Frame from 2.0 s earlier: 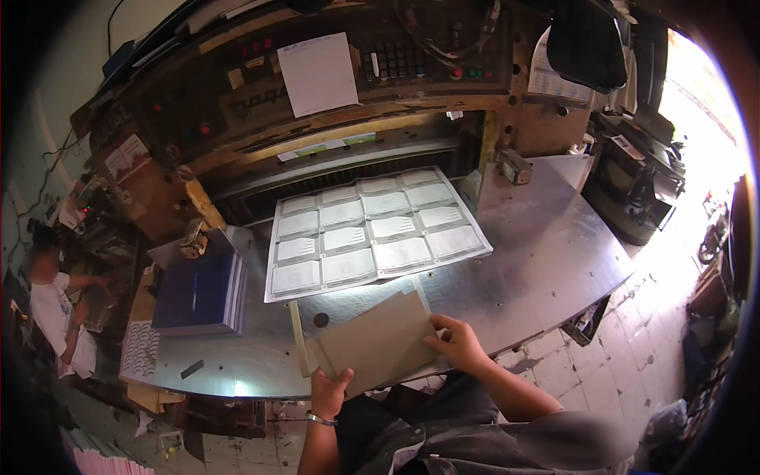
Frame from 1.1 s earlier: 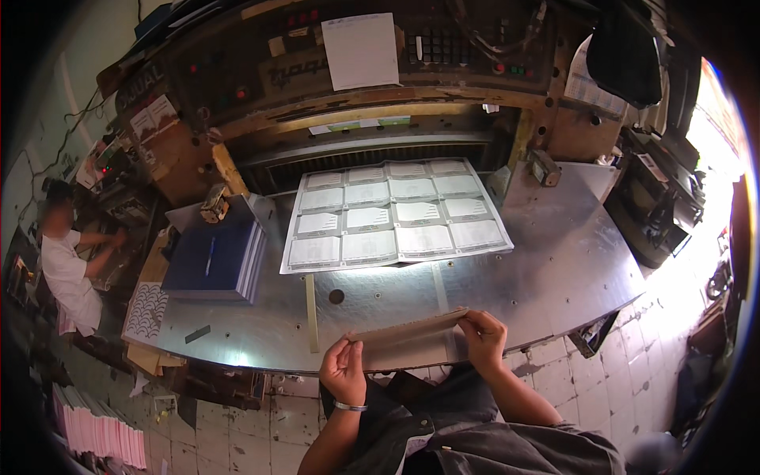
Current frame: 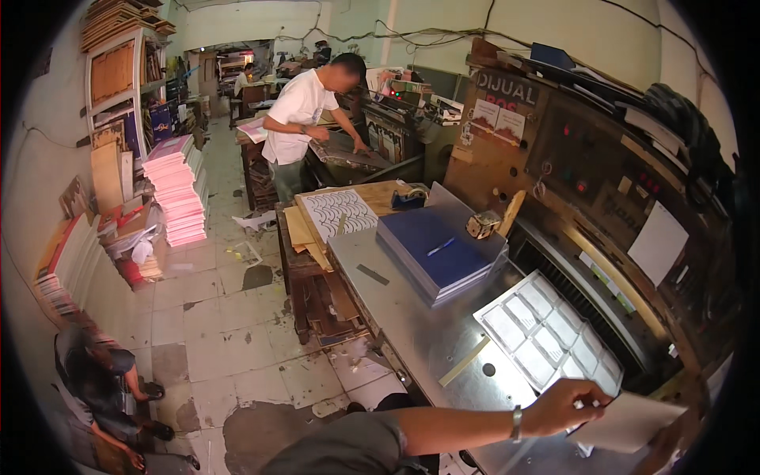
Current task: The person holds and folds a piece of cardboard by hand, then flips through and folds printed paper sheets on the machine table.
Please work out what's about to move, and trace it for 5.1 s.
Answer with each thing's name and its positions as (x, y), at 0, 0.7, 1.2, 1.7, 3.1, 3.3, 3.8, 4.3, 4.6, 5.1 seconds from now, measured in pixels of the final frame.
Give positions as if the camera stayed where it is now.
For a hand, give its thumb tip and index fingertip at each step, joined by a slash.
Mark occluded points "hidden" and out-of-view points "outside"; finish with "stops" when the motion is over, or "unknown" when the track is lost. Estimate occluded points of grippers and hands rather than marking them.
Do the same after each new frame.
brown cardboard piece: (627, 424) (504, 431) (500, 425) (511, 432) (527, 410) (520, 391) (490, 401) (499, 397) (513, 395) (505, 394)
left hand: (599, 412)/(604, 403) (512, 401)/(524, 387) (502, 404)/(514, 390) (510, 410)/(525, 397) (498, 387)/(503, 376) (488, 376)/(489, 369) (459, 372)/(457, 365) (462, 373)/(460, 357) stops
right hand: (658, 433)/(671, 425) (496, 472)/(506, 458) outside/(495, 451) outside/(511, 459) (543, 434)/(557, 421) (535, 406)/(545, 400) (515, 414)/(523, 411) (501, 428)/(505, 427) stops

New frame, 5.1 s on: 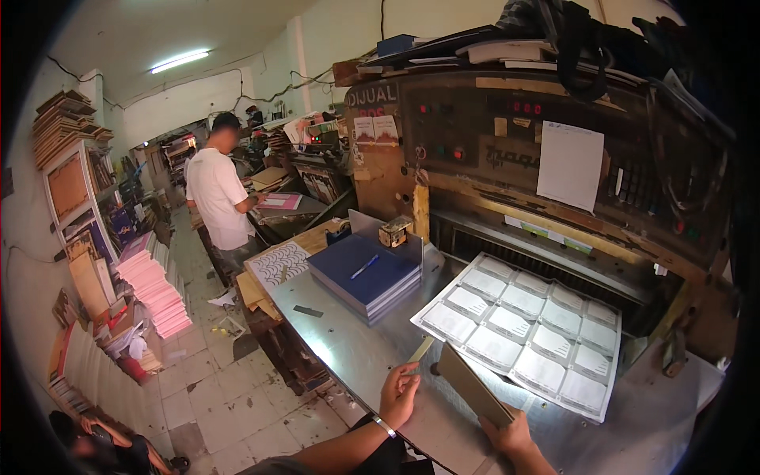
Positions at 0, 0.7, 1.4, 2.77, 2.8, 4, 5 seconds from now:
brown cardboard piece: (474, 386) (459, 392) (472, 375) (453, 414) (453, 414) (458, 398) (458, 395)
left hand: (416, 375)/(414, 363) (410, 373)/(411, 363) (454, 403)/(451, 378) (448, 389)/(463, 388) (448, 391)/(463, 390) (373, 367)/(367, 351) (387, 369)/(380, 352)
right hand: (481, 418)/(487, 414) (472, 426)/(476, 413) (493, 411)/(476, 407) (468, 425)/(477, 414) (468, 425)/(476, 414) (466, 429)/(468, 423) (470, 426)/(472, 418)

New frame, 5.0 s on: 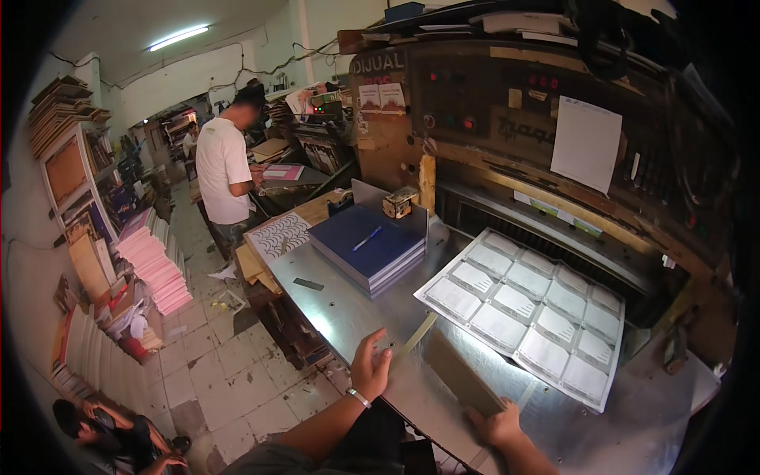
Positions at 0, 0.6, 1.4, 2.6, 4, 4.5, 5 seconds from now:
brown cardboard piece: (461, 375) (462, 374) (463, 376) (453, 388) (449, 392) stops
left hand: (389, 346)/(382, 328) (393, 346)/(384, 328) (400, 350)/(393, 330) (414, 364)/(415, 352) stops

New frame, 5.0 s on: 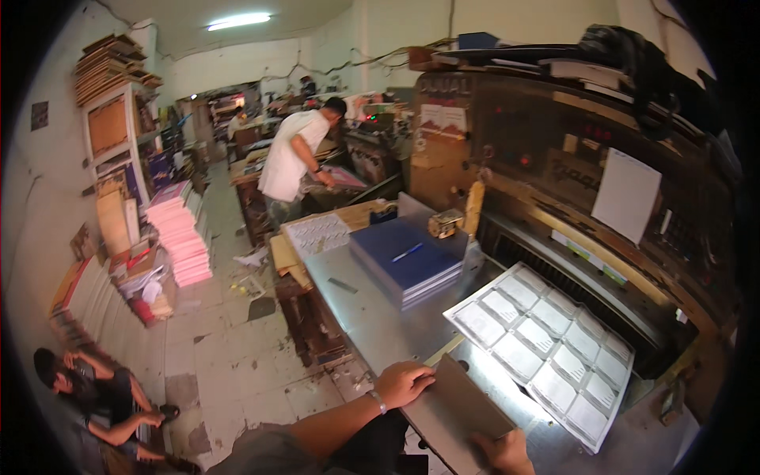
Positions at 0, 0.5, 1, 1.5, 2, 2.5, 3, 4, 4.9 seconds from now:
brown cardboard piece: (457, 416) (499, 388) (482, 390) (506, 389) (508, 390) (479, 407) (440, 386) stops
left hand: (432, 377)/(430, 371) (448, 398)/(443, 395) (448, 399)/(455, 391) (464, 396)/(464, 387) (456, 397)/(455, 387) (437, 407)/(432, 396) (357, 437)/(365, 413) (324, 470)/(347, 459) (326, 472)/(353, 466)
right hand: (476, 435)/(484, 419) (525, 407)/(524, 400) (533, 404)/(515, 389) (497, 417)/(492, 411) (503, 422)/(511, 410) (471, 433)/(477, 420) (456, 430)/(460, 430) stops

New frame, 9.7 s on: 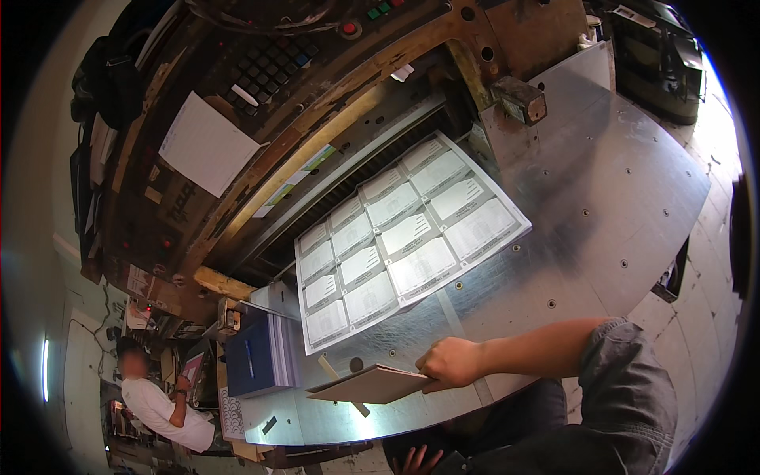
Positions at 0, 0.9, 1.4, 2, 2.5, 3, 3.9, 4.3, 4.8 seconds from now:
brown cardboard piece: (372, 385) (373, 388) (371, 393) (370, 396) (370, 396) (370, 401) (371, 395) stops

